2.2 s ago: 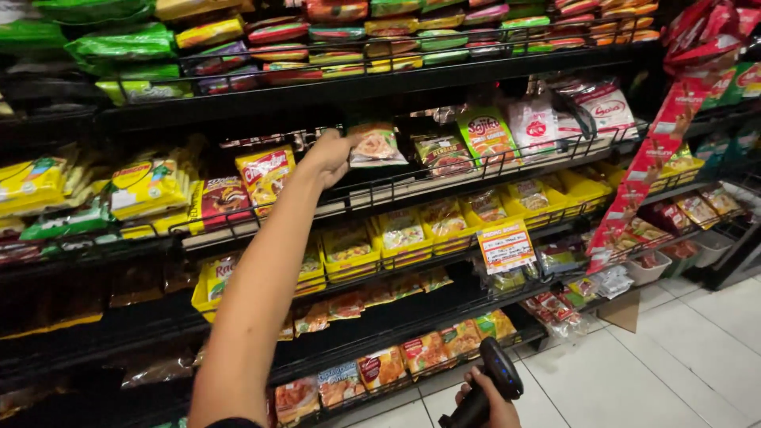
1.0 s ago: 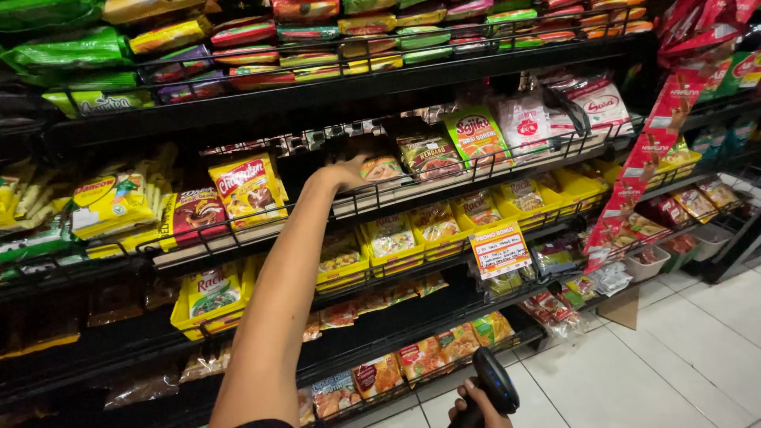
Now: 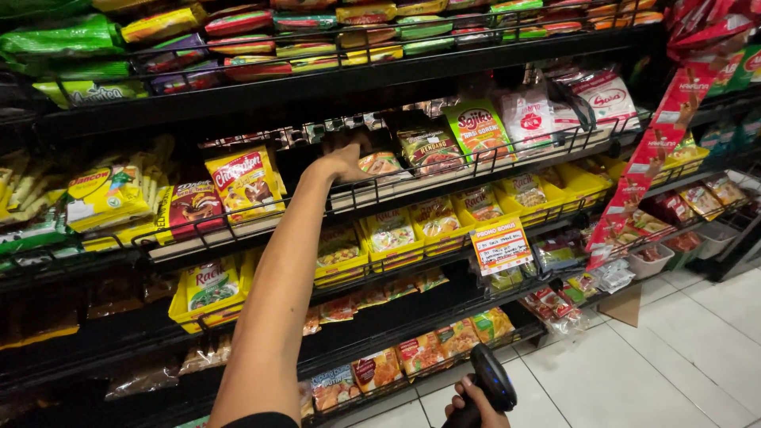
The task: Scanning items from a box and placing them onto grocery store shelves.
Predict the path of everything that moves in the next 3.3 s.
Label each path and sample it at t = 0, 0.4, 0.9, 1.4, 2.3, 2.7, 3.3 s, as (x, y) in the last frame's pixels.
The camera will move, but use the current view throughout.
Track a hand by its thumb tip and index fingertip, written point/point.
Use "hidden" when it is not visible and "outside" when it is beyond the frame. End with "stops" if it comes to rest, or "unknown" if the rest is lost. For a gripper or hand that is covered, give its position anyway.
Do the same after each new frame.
left hand: (378, 180)/(355, 153) (372, 184)/(357, 161) (371, 179)/(346, 159) (382, 170)/(375, 150) (375, 160)/(362, 142) (381, 170)/(372, 147) (377, 162)/(366, 145)

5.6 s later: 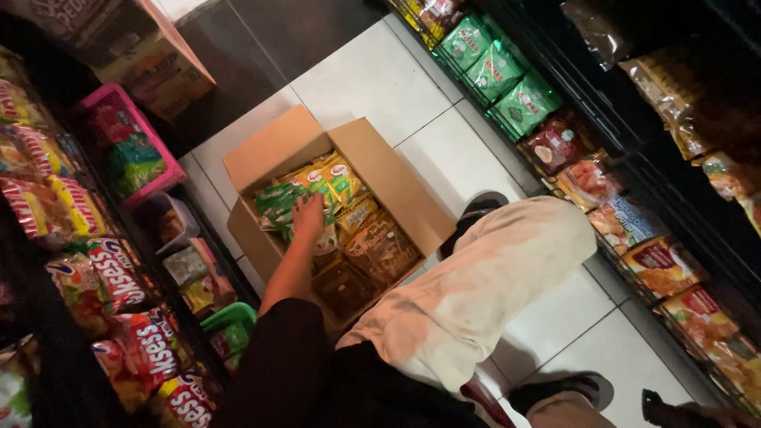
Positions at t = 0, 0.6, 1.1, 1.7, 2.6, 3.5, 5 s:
black barcode scanner: (668, 413) (705, 396) (711, 403) (736, 406) (679, 383) hidden outside
green seasoning packet: (289, 214) (503, 125) (715, 356) (716, 298) (717, 270) (695, 261) outside
left hand: (315, 214)/(316, 198) (493, 124)/(489, 114) (722, 341)/(752, 340) (680, 327)/(683, 322) (674, 287)/(681, 279) (662, 272)/(667, 269) outside
right hand: (760, 426)/(755, 422) (716, 379)/(696, 372) (705, 391)/(690, 375) (700, 382)/(714, 380) (643, 374)/(641, 377) outside outside

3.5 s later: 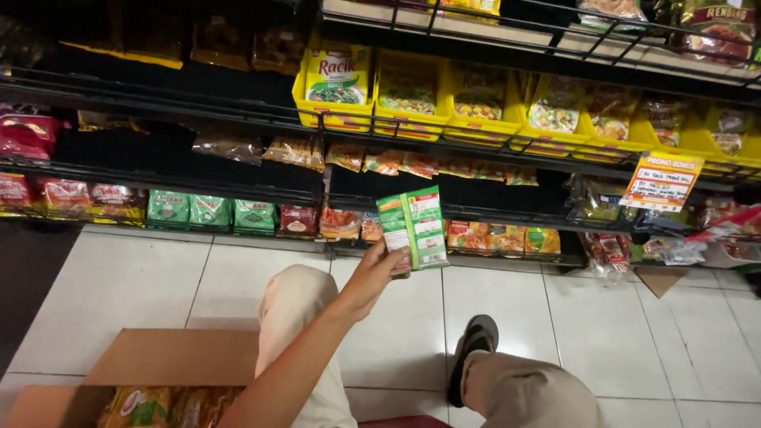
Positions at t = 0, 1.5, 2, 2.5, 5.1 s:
black barcode scanner: hidden (564, 282) (575, 272) (579, 262) hidden
green seasoning packet: (413, 229) (649, 72) outside outside hidden
left hand: (405, 251)/(411, 241) (610, 101)/(599, 35) outside outside outside
right hand: (691, 356)/(681, 350) (560, 268)/(556, 264) (564, 263)/(561, 261) (568, 251)/(559, 251) unknown

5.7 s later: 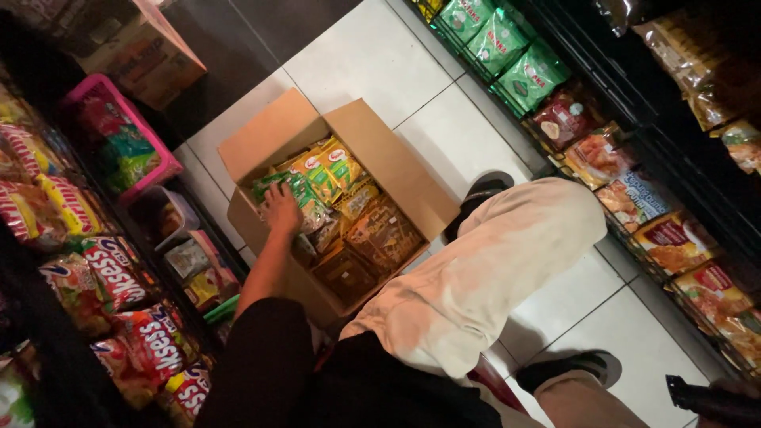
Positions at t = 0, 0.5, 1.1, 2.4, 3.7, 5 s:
black barcode scanner: hidden (716, 387) (721, 353) (712, 329) outside outside
green seasoning packet: (300, 202) (303, 189) (725, 194) (732, 206) (666, 334) hidden
left hand: (295, 208)/(286, 187) (315, 173)/(310, 162) (671, 178)/(695, 165) (680, 231)/(692, 206) (665, 320)/(687, 350) unknown

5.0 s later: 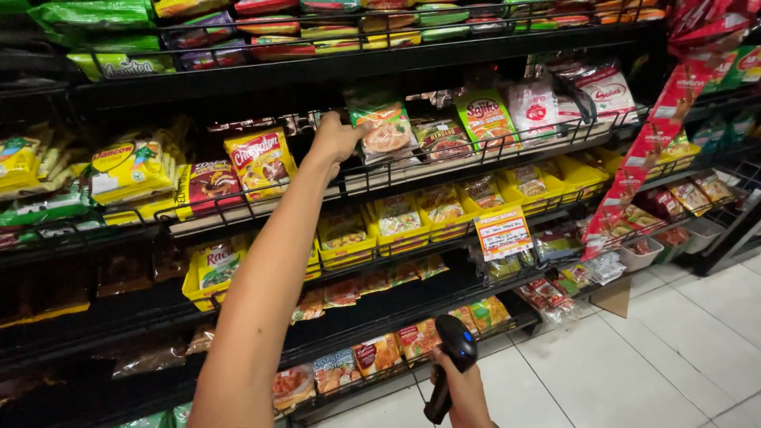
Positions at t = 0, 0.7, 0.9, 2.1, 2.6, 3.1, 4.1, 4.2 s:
black barcode scanner: (452, 353) (451, 348) (450, 347) hidden hidden (452, 412) outside outside
green seasoning packet: (380, 122) (388, 143) (389, 147) hidden hidden hidden hidden hidden
left hand: (370, 124)/(345, 118) (376, 145)/(348, 128) (368, 126)/(347, 104) outside outside outside outside outside

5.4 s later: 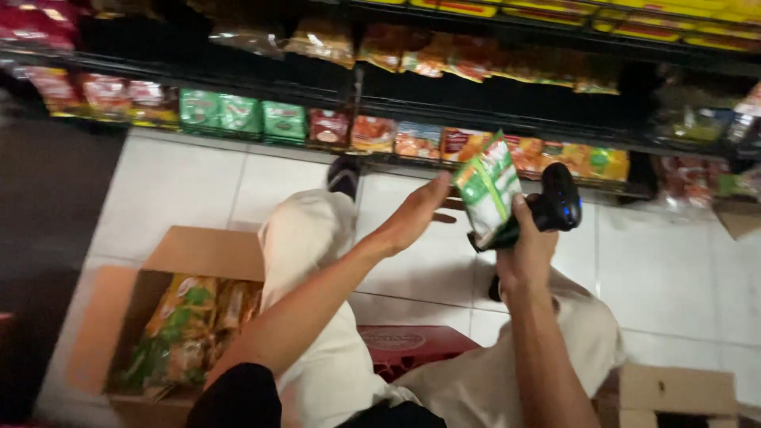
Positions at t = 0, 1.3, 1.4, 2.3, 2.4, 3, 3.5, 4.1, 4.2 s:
black barcode scanner: (551, 204) (478, 212) (467, 217) (509, 203) (514, 203) (457, 228) (557, 229) (547, 227) (547, 224)
green seasoning packet: (489, 190) (409, 141) (409, 143) (447, 178) (449, 179) (451, 161) outside outside outside
left hand: (452, 181)/(460, 177) (417, 175)/(409, 145) (414, 174)/(407, 146) (443, 202)/(441, 174) (447, 203)/(443, 171) (443, 180)/(452, 170) outside outside outside
right hand: (517, 200)/(528, 196) (456, 226)/(458, 227) (446, 231)/(450, 235) (472, 209)/(483, 202) (473, 210)/(485, 203) (460, 230)/(470, 215) (539, 215)/(538, 213) (537, 211)/(531, 210) (536, 210)/(532, 210)

